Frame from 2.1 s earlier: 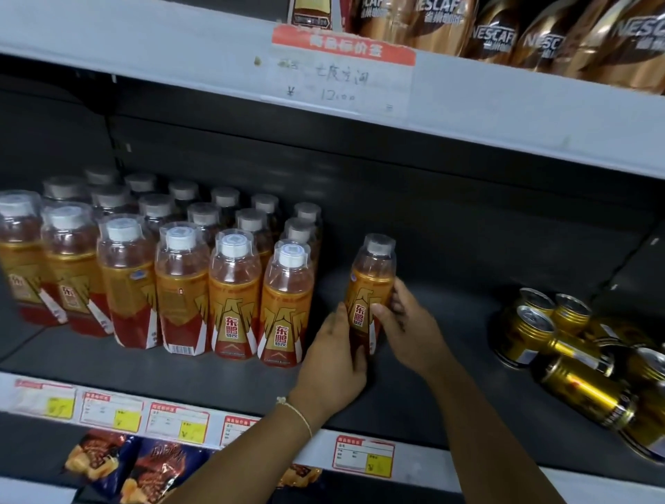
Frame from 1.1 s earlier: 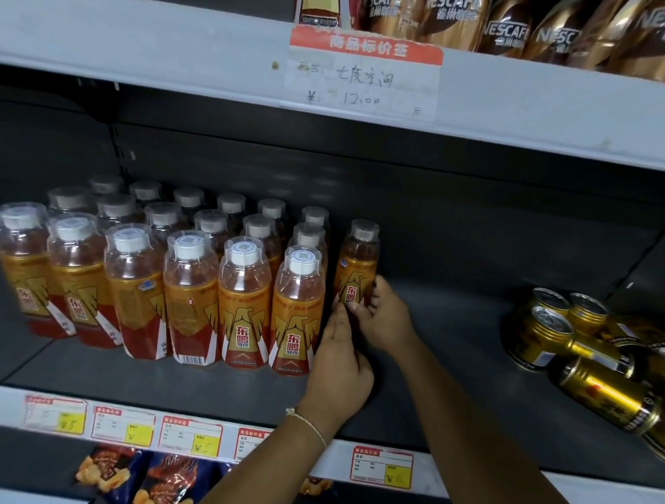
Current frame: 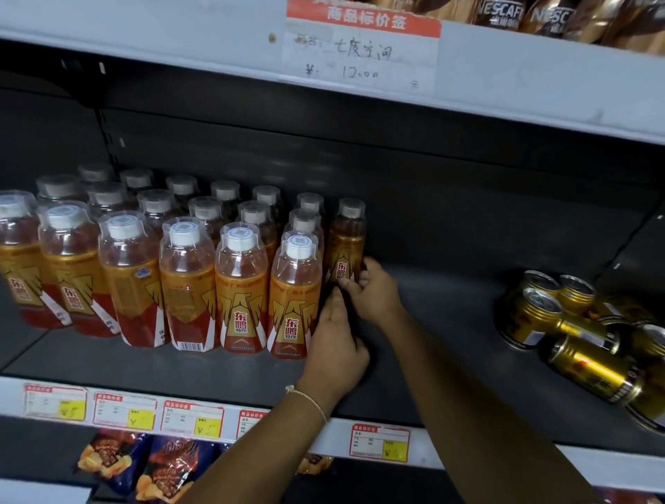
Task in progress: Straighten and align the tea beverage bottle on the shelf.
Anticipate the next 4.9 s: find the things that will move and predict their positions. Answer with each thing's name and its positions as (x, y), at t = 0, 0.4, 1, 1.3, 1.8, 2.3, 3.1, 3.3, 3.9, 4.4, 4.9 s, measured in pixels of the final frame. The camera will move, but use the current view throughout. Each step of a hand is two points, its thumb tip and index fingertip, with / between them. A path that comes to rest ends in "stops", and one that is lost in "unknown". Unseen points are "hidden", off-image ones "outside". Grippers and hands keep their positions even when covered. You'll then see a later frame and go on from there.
orange tea bottle: hidden hidden outside outside outside outside outside outside (469, 313) (389, 324) (383, 318)
left hand: (351, 334)/(335, 282) (359, 333)/(351, 285) (615, 311)/(610, 277) outside outside outside outside (645, 362)/(595, 281) (472, 359)/(428, 282) (384, 352)/(361, 294) (375, 356)/(352, 293)
right hand: (341, 281)/(348, 266) (383, 289)/(395, 269) (662, 294)/outside outside outside outside outside outside (437, 331)/(459, 293) (376, 338)/(392, 296) (370, 339)/(380, 309)

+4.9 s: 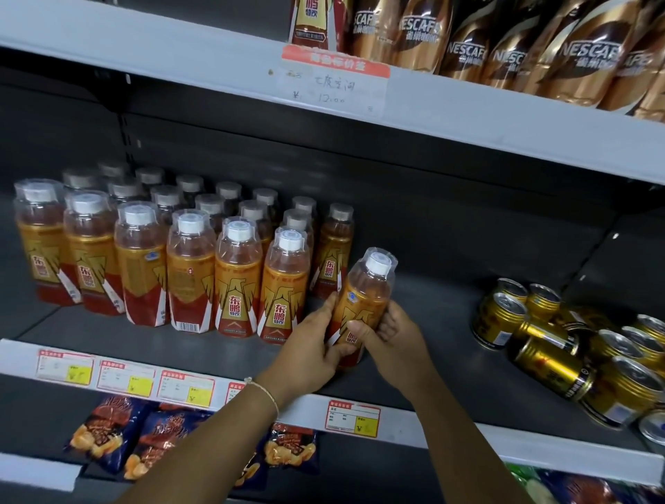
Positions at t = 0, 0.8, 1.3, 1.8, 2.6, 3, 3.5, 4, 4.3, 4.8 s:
orange tea bottle: (361, 307) (352, 289) (347, 280) (341, 272) (335, 270) stops
left hand: (354, 343)/(336, 285) (329, 337)/(333, 316) (328, 338)/(326, 290) (329, 340)/(327, 289) (326, 340)/(327, 299) (327, 338)/(330, 302) (329, 343)/(337, 310) (513, 331)/(516, 309) outside outside
right hand: (349, 326)/(359, 300) (345, 315)/(351, 291) (339, 305)/(346, 279) (337, 304)/(341, 278) (331, 305)/(341, 279) (331, 306)/(342, 280) (355, 301)/(365, 285) (551, 312)/(554, 295) outside outside

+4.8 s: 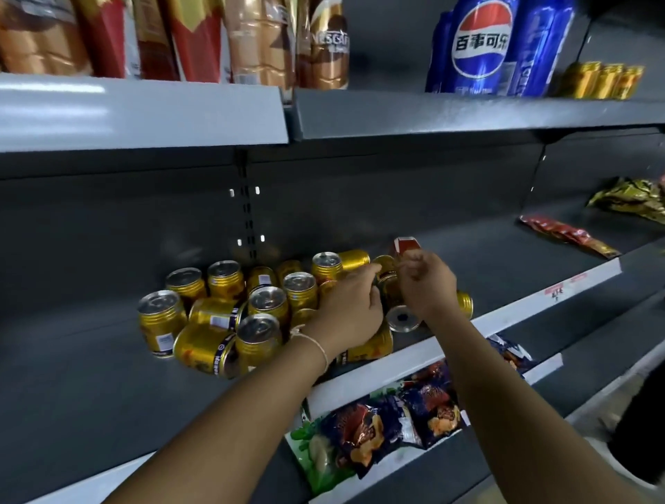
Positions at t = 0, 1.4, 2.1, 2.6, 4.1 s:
orange tea bottle: (408, 249) (396, 226) (200, 272) outside outside
left hand: (379, 283)/(381, 257) (379, 256)/(373, 218) (204, 291)/(172, 252) outside outside
right hand: (406, 264)/(404, 263) (406, 208)/(417, 213) (144, 209)/(193, 219) outside outside

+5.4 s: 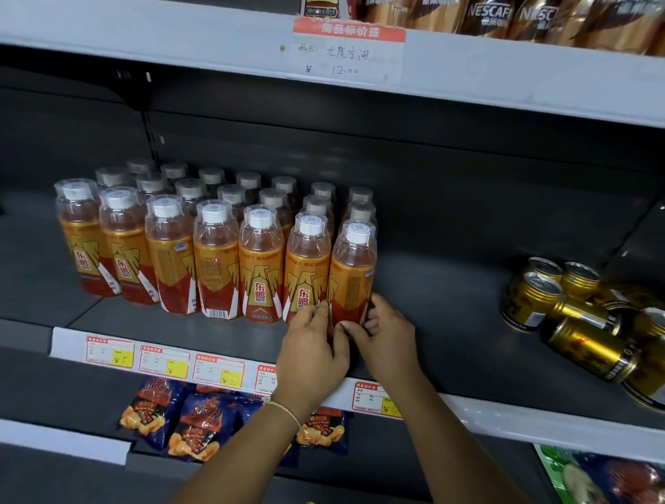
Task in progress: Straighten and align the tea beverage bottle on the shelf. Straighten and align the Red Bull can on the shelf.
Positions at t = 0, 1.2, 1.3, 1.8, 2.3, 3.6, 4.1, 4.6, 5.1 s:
gold Red Bull can: (531, 301) (531, 301) (531, 301) (531, 301) (528, 298) (421, 275) (399, 263) stops
left hand: (339, 323)/(326, 298) (477, 292)/(479, 268) (497, 291)/(502, 270) (520, 297)/(522, 275) (489, 306)/(489, 276) (421, 301)/(416, 279) (400, 297)/(389, 268) (399, 295)/(399, 262) (398, 298)/(397, 260)
right hand: (344, 319)/(356, 296) (501, 293)/(507, 276) (528, 293)/(535, 275) (552, 306)/(559, 282) (523, 294)/(536, 279) (415, 289)/(428, 263) (392, 276)/(409, 249) (398, 278)/(404, 257) (405, 278)/(408, 259)

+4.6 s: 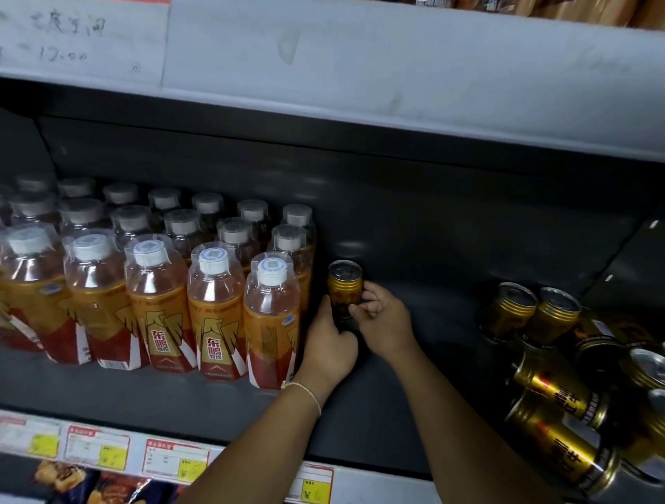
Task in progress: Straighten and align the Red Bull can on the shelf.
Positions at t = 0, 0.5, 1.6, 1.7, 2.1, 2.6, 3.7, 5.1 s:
gold Red Bull can: (345, 288) (349, 288) (364, 291) stops
gold Red Bull can: (507, 311) (507, 311) (507, 311) (507, 311) (507, 311) (508, 296) (474, 312) (402, 298)
left hand: (344, 333)/(347, 293) (345, 335)/(346, 289) (352, 343)/(343, 296) (351, 344)/(342, 296) (354, 336)/(349, 293) (443, 310)/(448, 272) (452, 329)/(438, 290) (380, 330)/(386, 299)
right hand: (351, 308)/(359, 282) (359, 308)/(364, 285) (379, 313)/(379, 287) (381, 317)/(378, 288) (388, 313)/(390, 284) (490, 288)/(494, 280) (468, 288)/(489, 288) (390, 318)/(400, 301)

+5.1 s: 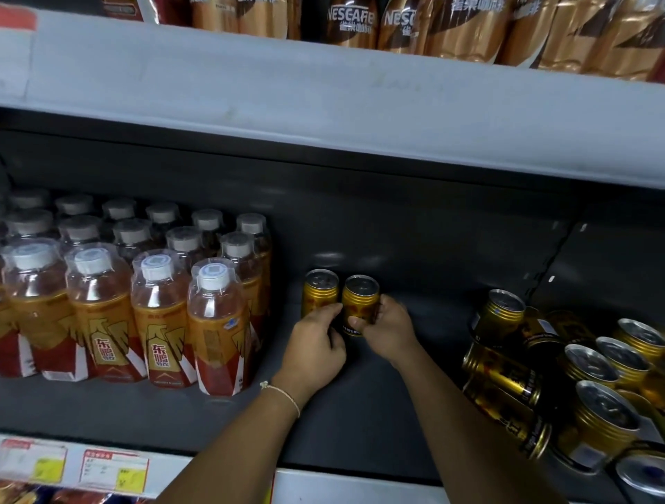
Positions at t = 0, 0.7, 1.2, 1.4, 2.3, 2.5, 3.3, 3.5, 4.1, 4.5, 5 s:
gold Red Bull can: (595, 426) (595, 426) (595, 426) (595, 426) (595, 426) (595, 426) (602, 431) (630, 412) (486, 325) (400, 319) (390, 341)
left hand: (333, 334)/(341, 304) (337, 348)/(334, 294) (341, 346)/(337, 294) (341, 341)/(337, 293) (482, 337)/(489, 304) (521, 360)/(539, 332) (558, 415)/(547, 411) (597, 432)/(584, 399) (514, 383)/(490, 336) (426, 368)/(402, 316) (354, 366)/(364, 326)
right hand: (348, 323)/(359, 306) (350, 329)/(364, 301) (353, 328)/(364, 297) (356, 327)/(366, 297) (529, 308)/(533, 291) (552, 325)/(553, 324) (580, 415)/(590, 370) (600, 396)/(634, 356) (512, 314)/(514, 267) (392, 337)/(405, 301) (379, 350)/(398, 321)

